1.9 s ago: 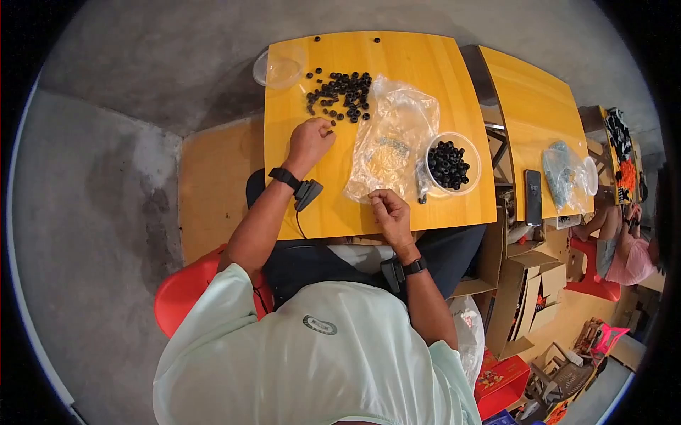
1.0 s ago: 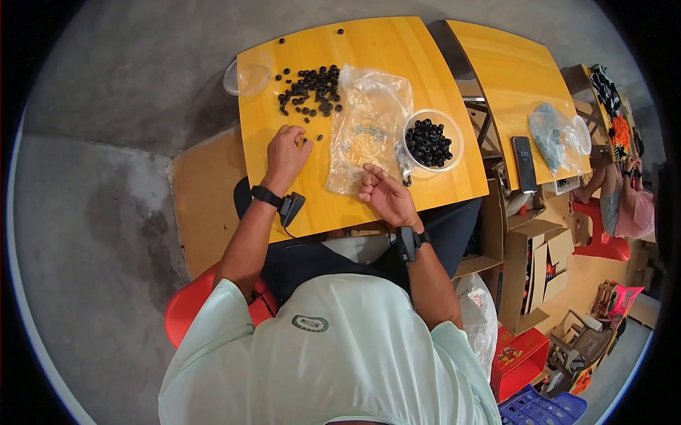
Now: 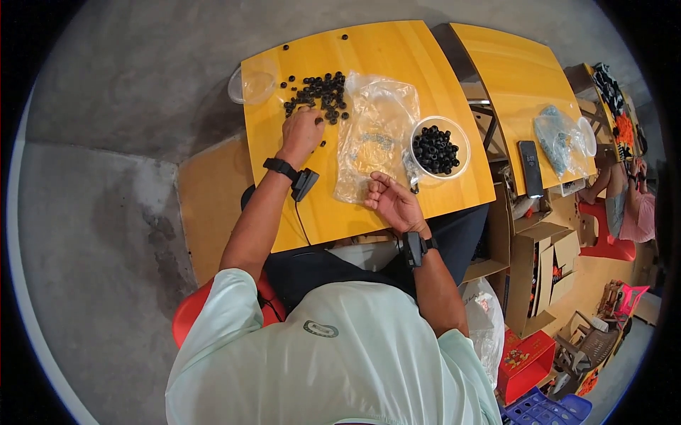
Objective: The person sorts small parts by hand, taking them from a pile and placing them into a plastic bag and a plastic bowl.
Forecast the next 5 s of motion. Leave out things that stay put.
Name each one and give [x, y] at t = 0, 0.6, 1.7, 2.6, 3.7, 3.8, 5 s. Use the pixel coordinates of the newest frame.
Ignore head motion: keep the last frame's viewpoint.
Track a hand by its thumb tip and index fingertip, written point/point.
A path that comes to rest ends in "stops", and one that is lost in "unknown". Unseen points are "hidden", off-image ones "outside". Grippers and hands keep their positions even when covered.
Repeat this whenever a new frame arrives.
round black plastic bead: [318, 120] [346, 183] [366, 213] [392, 186] stops
left hand: [320, 122]/[317, 114] [346, 189]/[346, 180] [366, 219]/[368, 206] [362, 146]/[359, 143] [302, 130]/[300, 128] [304, 134]/[301, 132] [380, 148]/[378, 143]
right hand: [393, 180]/[373, 176] [382, 184]/[367, 183] [374, 208]/[358, 205] [397, 180]/[389, 189] stops

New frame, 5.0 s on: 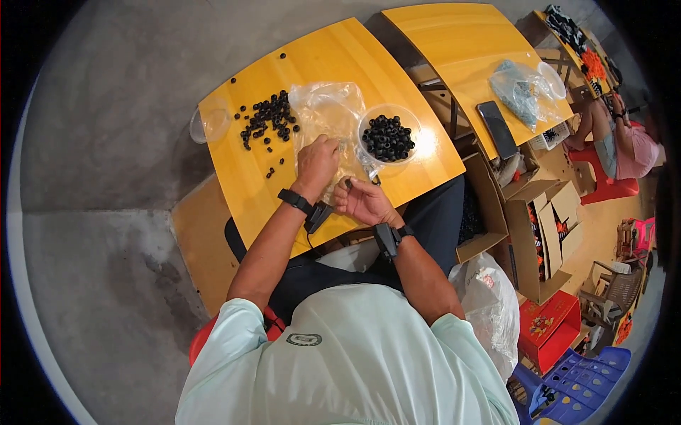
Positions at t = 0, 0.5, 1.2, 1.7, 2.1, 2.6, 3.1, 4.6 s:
tiny metal spring: hidden hidden [317, 167] [341, 165] [342, 169] [343, 175] [345, 182] [352, 183]
left hand: [337, 152]/[334, 147] [335, 148]/[333, 146] [326, 165]/[328, 162] [337, 168]/[338, 164] [335, 151]/[333, 148] [336, 150]/[335, 147] [341, 187]/[341, 184] [312, 192]/[310, 185]

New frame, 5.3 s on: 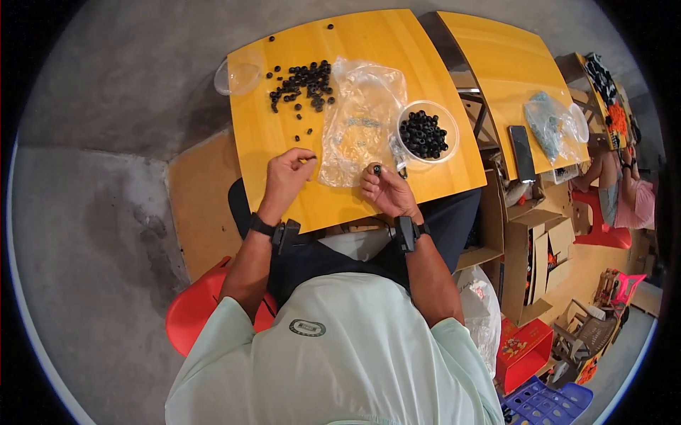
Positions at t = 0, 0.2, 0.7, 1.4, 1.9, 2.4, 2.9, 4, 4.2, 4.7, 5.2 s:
small black plastic peg: [314, 158] [354, 170] [372, 168] [369, 167] [372, 170] [370, 169] hidden [365, 173] [368, 173] hidden hidden
left hand: [313, 162]/[311, 159] [350, 174]/[352, 169] [368, 169]/[374, 165] [363, 171]/[368, 163] [368, 171]/[375, 165] [369, 174]/[375, 165] [367, 174]/[373, 169] [367, 180]/[367, 168] [368, 180]/[369, 169] [371, 180]/[373, 170] [374, 180]/[378, 168]
right hand: [384, 168]/[376, 173] [382, 167]/[374, 172] [380, 166]/[369, 170] [376, 166]/[365, 168] [375, 165]/[365, 169] [376, 165]/[364, 169] [369, 166]/[358, 176] [376, 164]/[366, 178] [377, 164]/[367, 178] [379, 166]/[369, 177] [383, 165]/[373, 177]

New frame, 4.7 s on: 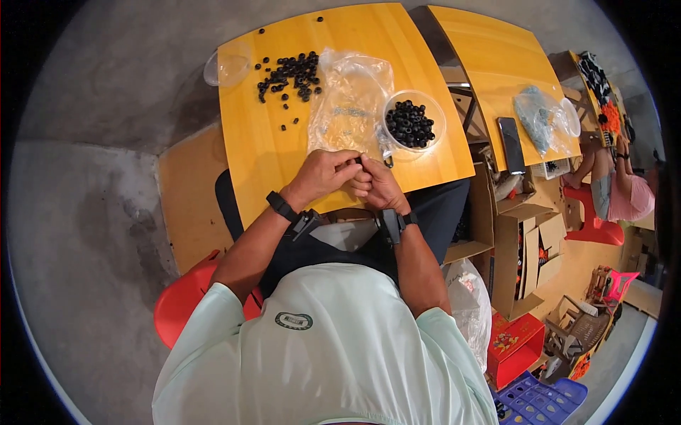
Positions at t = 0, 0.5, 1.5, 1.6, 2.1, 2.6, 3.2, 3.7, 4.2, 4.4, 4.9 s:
round black plastic bead: [359, 159] [361, 160] hidden hidden [352, 175] [351, 180] [484, 193] hidden hidden hidden hidden
left hand: [356, 168]/[358, 158] [359, 169]/[363, 157] [352, 169]/[346, 180] [351, 167]/[347, 178] [314, 170]/[314, 173] [319, 172]/[316, 176] [319, 174]/[314, 179] [316, 172]/[312, 176] [316, 175]/[313, 179] [319, 173]/[315, 178] [317, 153]/[316, 157]
right hand: [364, 155]/[354, 166] [368, 154]/[358, 166] [341, 181]/[337, 193] [343, 176]/[338, 190] [359, 169]/[344, 179] [361, 174]/[344, 184] [493, 193]/[481, 189] [502, 224]/[497, 222] [431, 181]/[423, 176] [354, 160]/[352, 152] [343, 172]/[340, 165]

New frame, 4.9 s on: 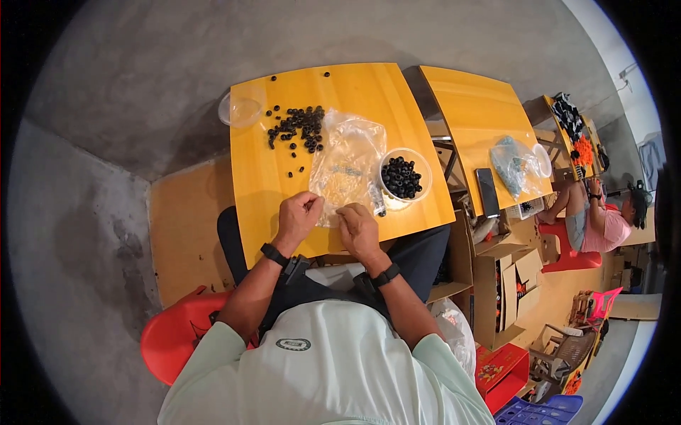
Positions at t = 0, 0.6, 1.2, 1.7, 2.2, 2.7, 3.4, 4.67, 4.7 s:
round black plastic bead: hidden hidden hidden hidden hidden hidden [287, 170] [334, 220] [333, 220]
small black plastic peg: [291, 174] [291, 174] [291, 174] [291, 174] [291, 174] [275, 185] hidden hidden hidden
handful of black beads: hidden [310, 141] [313, 124] [300, 131] [292, 161] stops
left hand: [321, 200]/[319, 204] [355, 159]/[355, 159] [328, 142]/[326, 137] [312, 148]/[310, 147] [275, 163]/[275, 159] [274, 191]/[274, 182] [285, 173]/[286, 166] [333, 226]/[336, 214] [333, 226]/[336, 214]
right hand: [342, 219]/[340, 212] [350, 219]/[349, 209] [351, 216]/[352, 208] [353, 215]/[353, 209] [353, 214]/[354, 209] [355, 214]/[354, 210] [355, 214]/[355, 210] [340, 215]/[332, 219] [340, 215]/[333, 220]

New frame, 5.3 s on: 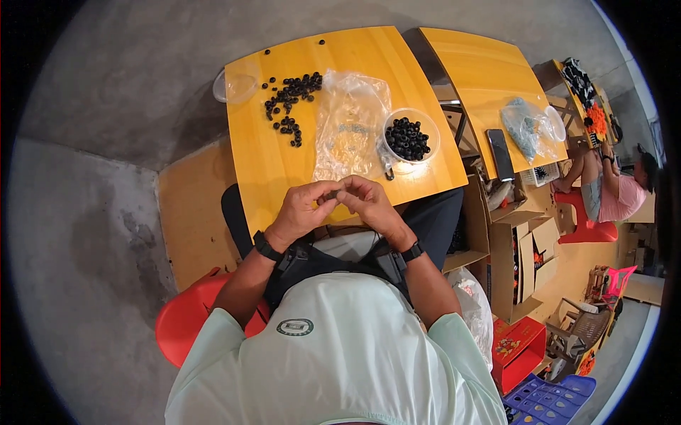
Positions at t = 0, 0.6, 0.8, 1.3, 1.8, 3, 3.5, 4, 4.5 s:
round black plastic bead: [333, 194] [337, 201] [338, 204] [354, 187] [365, 180] [364, 179] stops
left hand: [336, 200]/[338, 187] [338, 206]/[341, 191] [341, 210]/[344, 194] [313, 185]/[306, 179] [309, 166]/[302, 159] [338, 147]/[341, 147] [339, 135]/[336, 130] [344, 132]/[343, 130] [342, 133]/[343, 129]
right hand: [338, 195]/[335, 193] [341, 205]/[337, 197] [342, 204]/[336, 205] [360, 184]/[354, 194] [373, 176]/[364, 186] stops

